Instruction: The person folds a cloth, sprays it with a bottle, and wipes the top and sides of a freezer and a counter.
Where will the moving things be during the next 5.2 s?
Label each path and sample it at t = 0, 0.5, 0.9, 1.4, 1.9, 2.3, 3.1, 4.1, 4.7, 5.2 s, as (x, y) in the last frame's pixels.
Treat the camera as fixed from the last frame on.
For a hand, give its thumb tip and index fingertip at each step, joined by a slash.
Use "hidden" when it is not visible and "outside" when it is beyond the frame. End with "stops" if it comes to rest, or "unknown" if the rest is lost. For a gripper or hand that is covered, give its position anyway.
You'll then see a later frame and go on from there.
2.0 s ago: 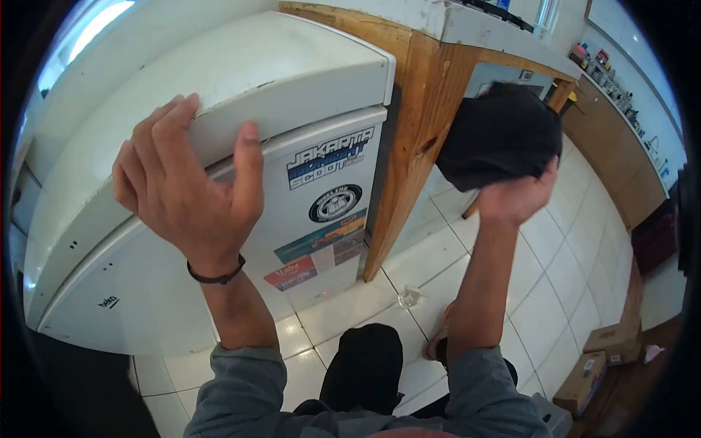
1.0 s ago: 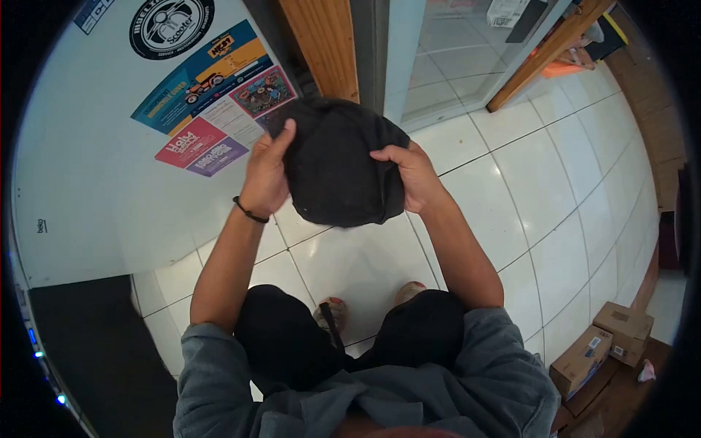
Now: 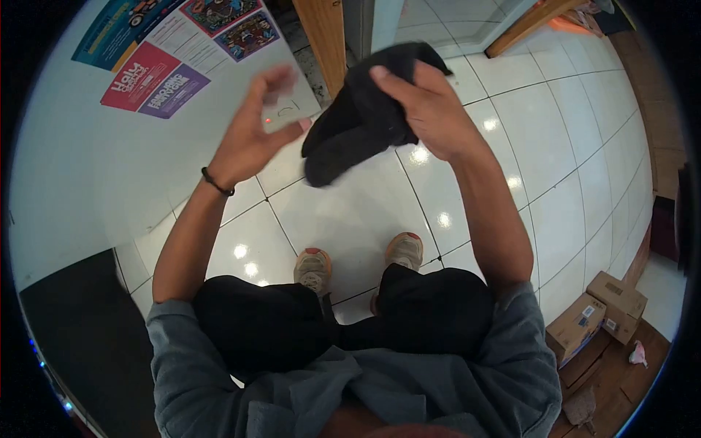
black cloth: (367, 112) (407, 101) (468, 152) (494, 179) (456, 203) (451, 200) (470, 227) (448, 209) (446, 204) (439, 202)
left hand: (305, 128)/(292, 80) (454, 31)/(428, 17) unknown
right hand: (373, 70)/(361, 83) (563, 114)/(558, 99) unknown

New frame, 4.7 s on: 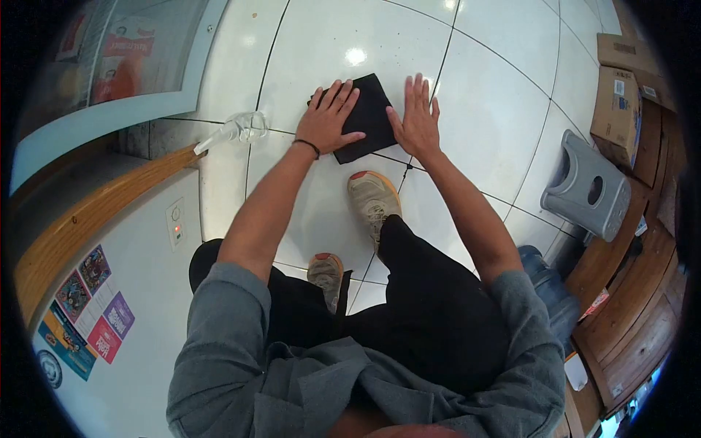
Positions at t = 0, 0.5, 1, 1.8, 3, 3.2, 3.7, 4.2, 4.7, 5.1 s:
clear spray bottle: (238, 129) (238, 129) (238, 129) (238, 129) (238, 129) (229, 132) (247, 163) (210, 148) (219, 122) (223, 128)
left hand: (363, 136)/(353, 89) (355, 152)/(322, 115) (231, 175)/(247, 175) (147, 228)/(154, 182) (115, 236)/(113, 235) (81, 265)/(76, 266) (226, 255)/(210, 240) (134, 272)/(114, 265) unknown
right hand: (387, 110)/(407, 80) (374, 83)/(403, 58) (259, 76)/(258, 68) (186, 80)/(154, 127) (252, 146)/(218, 106) (234, 154)/(203, 131) (241, 167)/(223, 157) (206, 156)/(197, 146) (218, 127)/(200, 114) (231, 131)/(205, 114)

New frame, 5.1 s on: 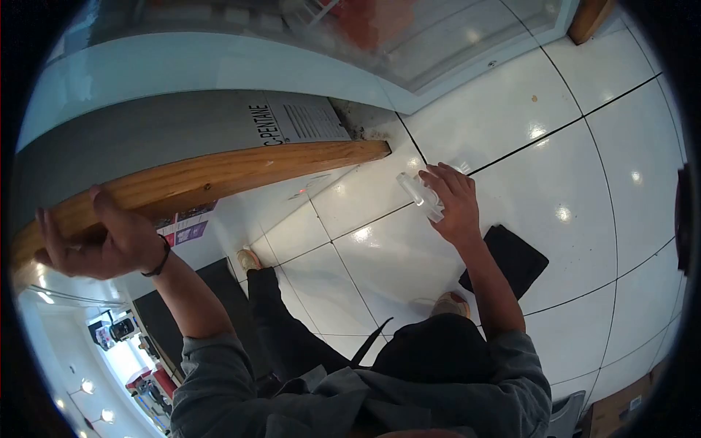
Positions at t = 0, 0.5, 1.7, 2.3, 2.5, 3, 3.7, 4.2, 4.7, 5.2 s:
black cloth: (509, 263) (509, 263) (509, 263) (509, 263) (509, 263) (505, 264) (326, 126) (308, 117) (287, 93) (300, 109)
clear spray bottle: (425, 194) (421, 189) (417, 211) (420, 241) (416, 243) (420, 238) stops
left hand: (91, 176)/(48, 217) (93, 186)/(66, 213) (175, 176)/(97, 211) (183, 182)/(109, 234) (177, 176)/(105, 229) (111, 288)/(72, 309) (298, 343)/(197, 302) (291, 361)/(199, 325) (278, 333)/(241, 273) (297, 302)/(296, 244)
right hand: (427, 202)/(425, 169) (421, 194)/(410, 171) (415, 214)/(405, 195) (410, 241)/(418, 226) (417, 257)/(428, 223) (503, 275)/(514, 263) (326, 125)/(336, 112) (300, 120)/(307, 118) (287, 96)/(294, 93) (295, 104)/(301, 96)

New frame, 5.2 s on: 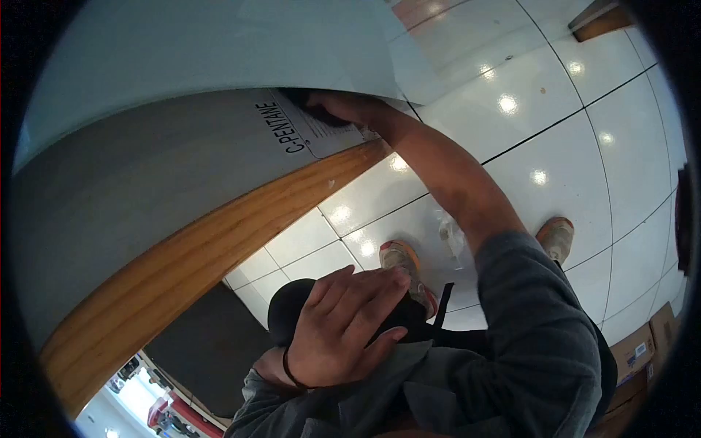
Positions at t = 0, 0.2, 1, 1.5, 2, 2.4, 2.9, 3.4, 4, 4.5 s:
black cloth: (307, 103) (299, 87) (314, 77) (292, 57) (326, 99) (278, 51) (327, 107) (285, 57) (336, 94) (305, 64)
left hand: (395, 333)/(402, 279) (390, 348)/(395, 300) (374, 404)/(347, 374) (366, 395)/(333, 355) (363, 387)/(338, 348) (352, 374)/(320, 335) (372, 390)/(341, 352) (362, 387)/(326, 347) (367, 383)/(338, 345) (365, 384)/(329, 349)
right hand: (310, 98)/(312, 89) (310, 92)/(314, 80) (326, 105)/(325, 103) (294, 68)/(299, 74) (343, 119)/(342, 125) (283, 66)/(288, 70) (347, 126)/(348, 128) (288, 70)/(298, 71) (355, 113)/(355, 119) (308, 76)/(312, 81)

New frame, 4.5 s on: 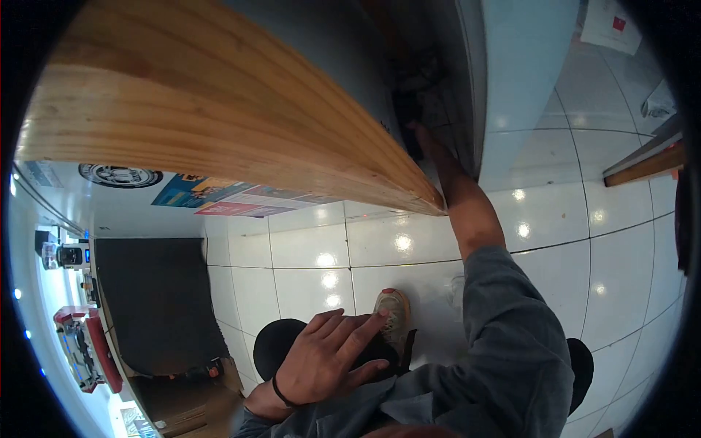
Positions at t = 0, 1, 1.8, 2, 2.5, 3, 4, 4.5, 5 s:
black cloth: (406, 115) (381, 67) (359, 42) (323, 21) outside outside outside outside (352, 24)
left hand: (385, 366)/(385, 314) (400, 345)/(407, 293) (396, 342)/(400, 294) (396, 343)/(402, 294) (395, 341)/(397, 291) (391, 346)/(393, 296) (375, 347)/(368, 296) (378, 329)/(377, 279) (385, 348)/(388, 294)
right hand: (405, 125)/(402, 131) (383, 93)/(384, 94) (361, 35)/(367, 28) (338, 65)/(327, 50) (280, 35)/(253, 11) outside outside outside (346, 34)/(356, 38)

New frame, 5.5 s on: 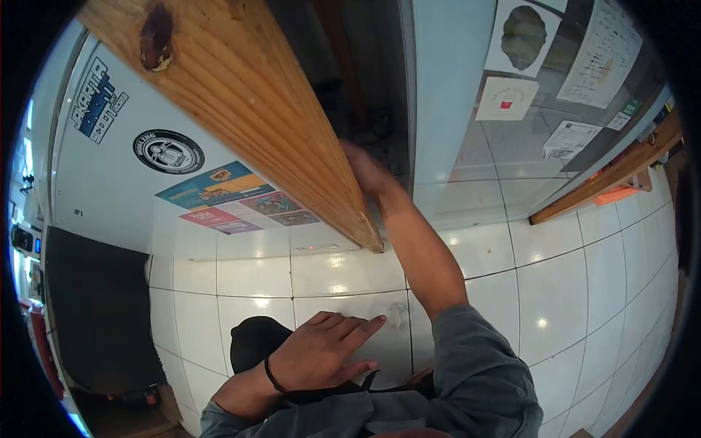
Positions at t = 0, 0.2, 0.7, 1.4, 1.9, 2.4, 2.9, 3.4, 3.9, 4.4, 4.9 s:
black cloth: (310, 68) (297, 59) (327, 95) (327, 120) (341, 124) (344, 156) (342, 153) hidden hidden hidden hidden
left hand: (371, 365)/(383, 315) (371, 364)/(382, 314) (353, 359)/(359, 314) (354, 366)/(363, 321) (353, 354)/(356, 312) (363, 314)/(362, 285) (370, 318)/(381, 284) (338, 379)/(312, 319) (304, 433)/(259, 380) (263, 432)/(224, 385) (247, 431)/(209, 384)
right hand: (326, 145)/(306, 147) (299, 103)/(280, 104) (321, 111)/(311, 116) (327, 159)/(320, 157) (333, 132)/(329, 137) (340, 163)/(342, 160) (343, 167)/(333, 167) (336, 159)/(324, 163) (297, 104)/(284, 108) (263, 73)/(256, 74) (288, 87)/(282, 89)

